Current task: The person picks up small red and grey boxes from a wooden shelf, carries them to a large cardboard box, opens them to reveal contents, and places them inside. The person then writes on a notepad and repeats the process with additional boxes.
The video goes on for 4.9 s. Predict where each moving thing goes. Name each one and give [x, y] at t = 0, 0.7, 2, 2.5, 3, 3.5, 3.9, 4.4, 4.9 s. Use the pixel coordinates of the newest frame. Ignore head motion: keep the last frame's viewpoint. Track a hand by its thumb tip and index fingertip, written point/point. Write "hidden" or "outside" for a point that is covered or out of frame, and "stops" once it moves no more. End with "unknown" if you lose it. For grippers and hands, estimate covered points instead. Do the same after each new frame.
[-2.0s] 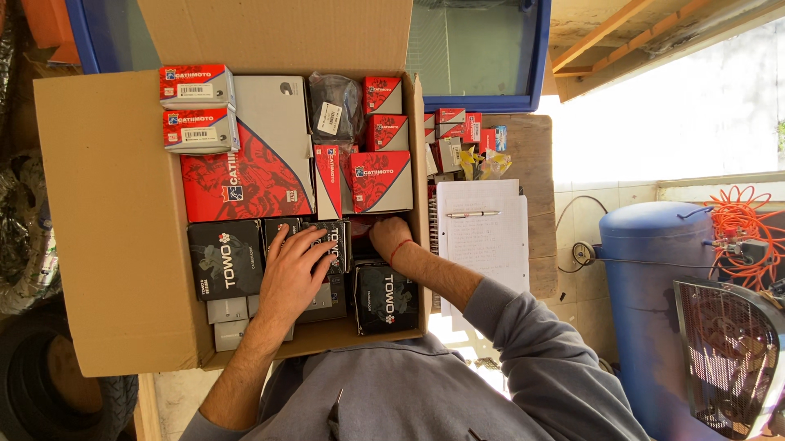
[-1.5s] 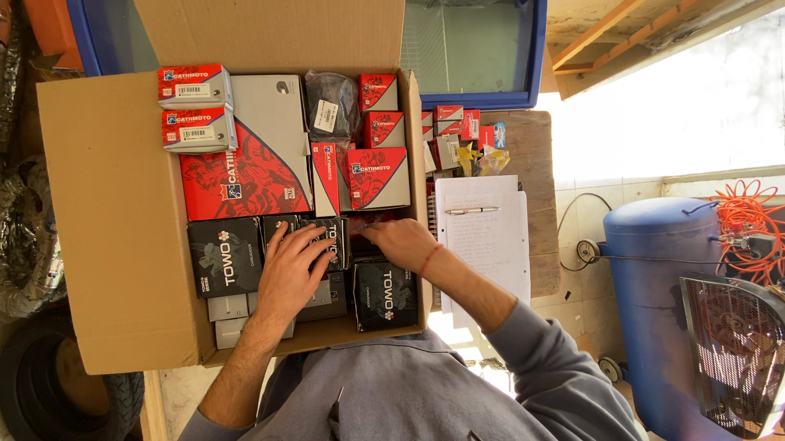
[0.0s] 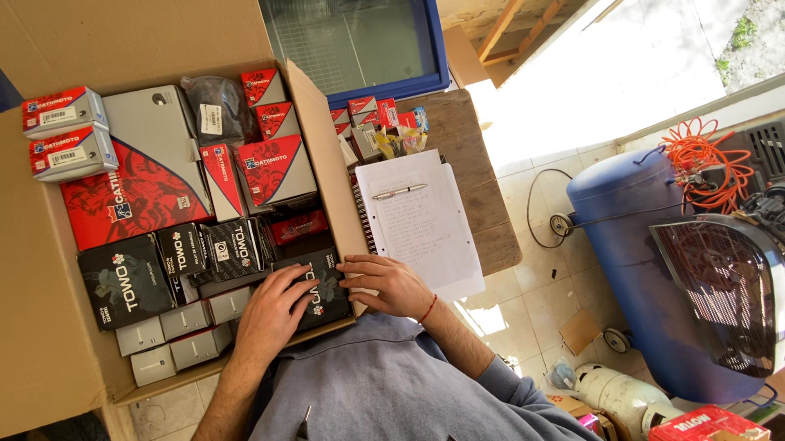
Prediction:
left hand: [312, 295]/[317, 282] [314, 298]/[318, 281] [306, 308]/[315, 292] [204, 371]/[207, 353] [158, 439]/[138, 411] outside outside outside outside
right hand: [346, 296]/[342, 285] [352, 299]/[343, 285] [349, 301]/[339, 286] [283, 361]/[269, 352] [236, 398]/[224, 390] outside outside outside outside

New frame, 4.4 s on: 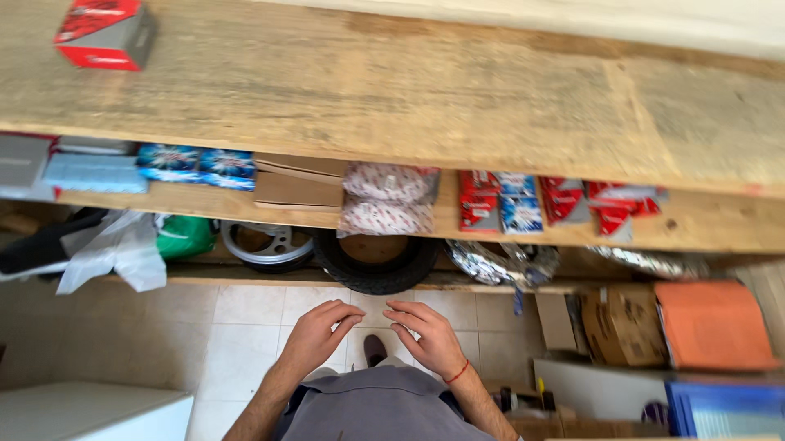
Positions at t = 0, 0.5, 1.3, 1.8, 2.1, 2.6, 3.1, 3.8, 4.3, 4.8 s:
red and grey Catiimoto box: [106, 34] [106, 34] [106, 34] [106, 34] [106, 34] [106, 34] [102, 38] [108, 60] [119, 98] [162, 175]
left hand: [358, 317]/[363, 317] [247, 269]/[252, 249] [25, 145]/[21, 114] [22, 69]/[21, 40] [34, 38]/[30, 10] [49, 28]/[59, 21] [37, 39]/[60, 35] [63, 76]/[64, 70] [27, 99]/[42, 72] [83, 189]/[106, 146]
right hand: [393, 326]/[383, 314] [296, 278]/[284, 268] [95, 158]/[81, 118] [90, 90]/[84, 46] [97, 74]/[114, 33] [106, 69]/[154, 44] [104, 73]/[141, 50] [130, 69]/[145, 64] [161, 134]/[177, 132] [185, 217]/[208, 210]

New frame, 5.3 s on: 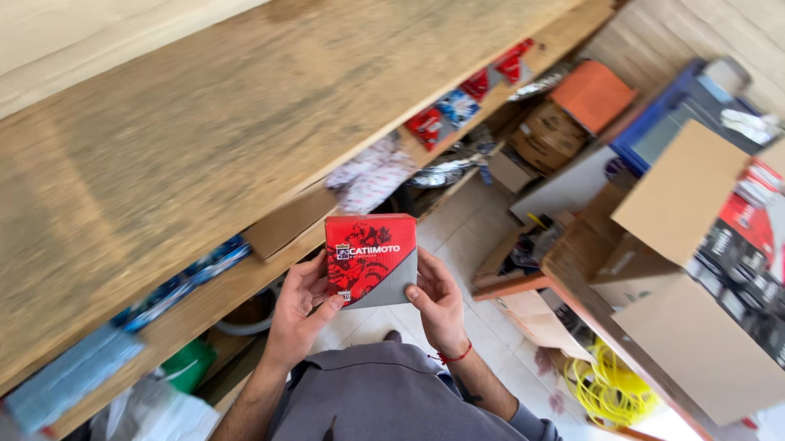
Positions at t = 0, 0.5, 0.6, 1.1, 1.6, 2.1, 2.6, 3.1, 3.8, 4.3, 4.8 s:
red and grey Catiimoto box: [372, 260] [515, 265] [538, 268] [633, 294] [681, 294] [722, 308] [769, 326] outside outside outside outside
left hand: [341, 299]/[328, 256] [486, 270]/[483, 249] [511, 270]/[507, 252] [614, 275]/[614, 264] [671, 270]/[672, 260] [712, 281]/[711, 274] [764, 305]/[759, 300] outside outside outside outside
right hand: [408, 287]/[415, 249] [550, 297]/[557, 273] [571, 303]/[578, 281] [667, 337]/[667, 324] [696, 330]/[702, 328] [750, 349]/[749, 343] outside outside outside outside outside

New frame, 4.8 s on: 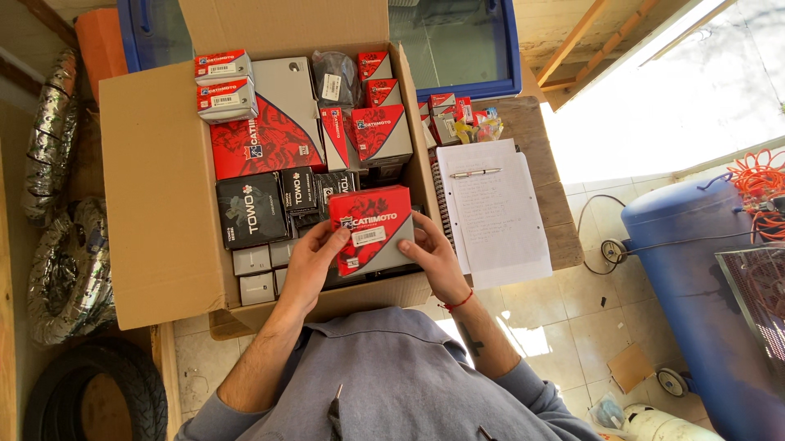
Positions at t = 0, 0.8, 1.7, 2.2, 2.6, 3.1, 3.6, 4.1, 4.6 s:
red and grey Catiimoto box: [372, 230] [393, 237] [393, 233] [399, 237] [407, 235] stops
left hand: [348, 231]/[346, 221] [366, 235]/[369, 223] [369, 236]/[365, 217] [403, 251]/[398, 219] [399, 244]/[401, 216] [385, 248]/[388, 221] [385, 245]/[389, 223] [379, 254]/[378, 233] [393, 266]/[395, 223]
right hand: [398, 243]/[404, 212] [418, 249]/[418, 226] [410, 251]/[416, 213] [407, 260]/[422, 208] [415, 255]/[433, 216] stops

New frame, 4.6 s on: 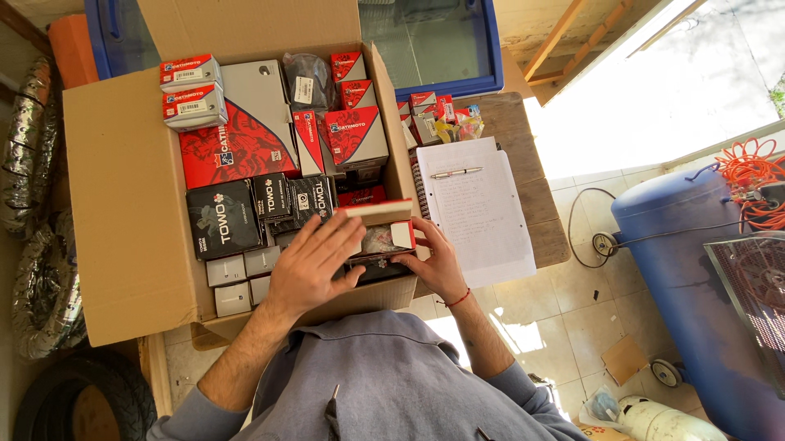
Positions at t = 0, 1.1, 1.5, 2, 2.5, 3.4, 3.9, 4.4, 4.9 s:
left hand: [365, 273]/[364, 229] [366, 263]/[364, 212] [365, 263]/[363, 213] [368, 267]/[364, 214] [362, 271]/[367, 246] [337, 256]/[342, 238] stops
right hand: [391, 259]/[406, 220] [387, 257]/[386, 240] [415, 254]/[415, 238] [404, 251]/[403, 241] [408, 249]/[409, 239] [409, 253]/[418, 232] [417, 249]/[420, 231] stops

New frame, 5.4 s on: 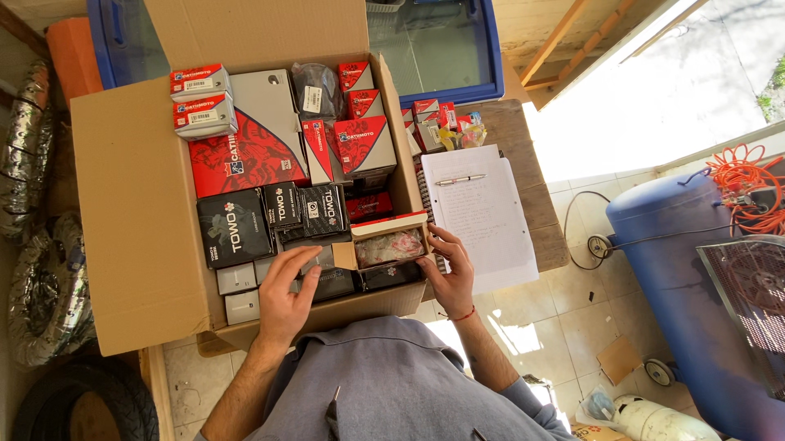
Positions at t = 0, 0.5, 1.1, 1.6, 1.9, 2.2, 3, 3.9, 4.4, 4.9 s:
left hand: [316, 266]/[319, 249] [358, 275]/[368, 261] [356, 272]/[368, 259] [356, 274]/[367, 260] [332, 240]/[343, 222] [366, 234]/[374, 226] [377, 259]/[384, 252] [379, 273]/[383, 261] [377, 268]/[382, 244] [376, 276]/[370, 226]
right hand: [418, 258]/[429, 237] [420, 257]/[431, 236] [424, 263]/[442, 232] [418, 257]/[417, 244] [417, 258]/[418, 244] [415, 256]/[423, 241] [423, 247]/[423, 239] [420, 260]/[422, 248] [413, 259]/[428, 229] [410, 262]/[423, 216]

